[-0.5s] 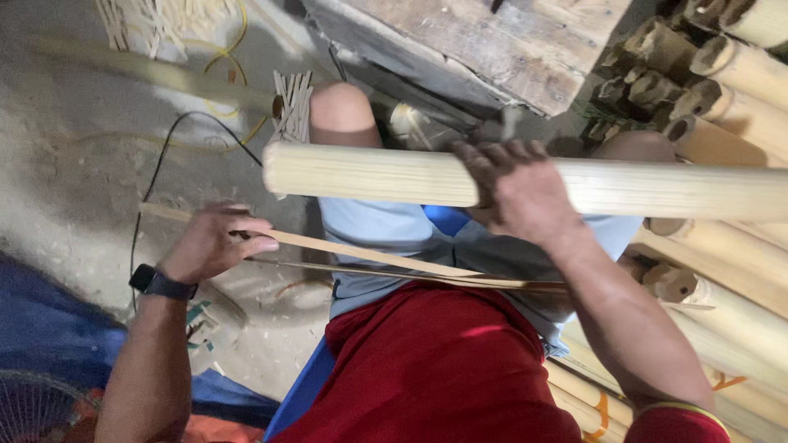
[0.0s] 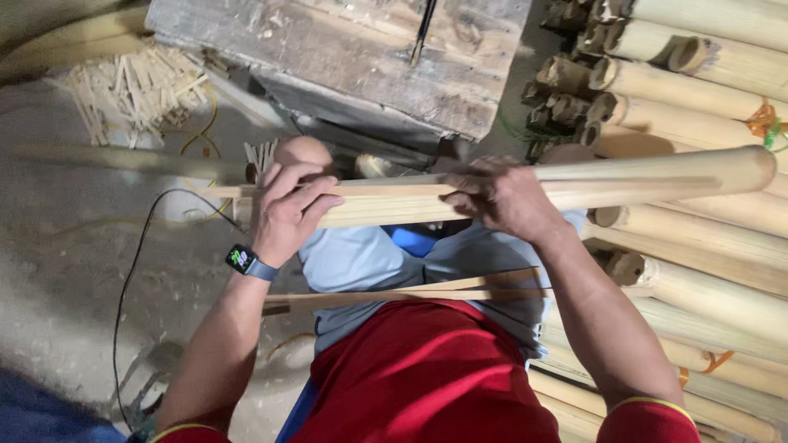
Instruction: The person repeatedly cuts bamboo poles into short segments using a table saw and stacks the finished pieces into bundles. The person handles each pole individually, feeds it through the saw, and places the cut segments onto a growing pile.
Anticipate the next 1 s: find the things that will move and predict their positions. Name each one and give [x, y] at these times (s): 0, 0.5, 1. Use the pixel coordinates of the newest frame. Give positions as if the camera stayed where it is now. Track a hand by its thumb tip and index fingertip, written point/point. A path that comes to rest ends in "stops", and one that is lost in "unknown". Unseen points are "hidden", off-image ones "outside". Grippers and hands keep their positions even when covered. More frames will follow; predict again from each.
thick pale bamboo pole: [517, 191] [477, 210] [473, 209]
thin flat bamboo strip: [437, 188] [467, 200] [464, 196]
left hand: [334, 202]/[329, 184] [245, 212]/[238, 203] [246, 211]/[245, 201]
right hand: [454, 208]/[446, 186] [486, 213]/[474, 192] [483, 234]/[483, 176]

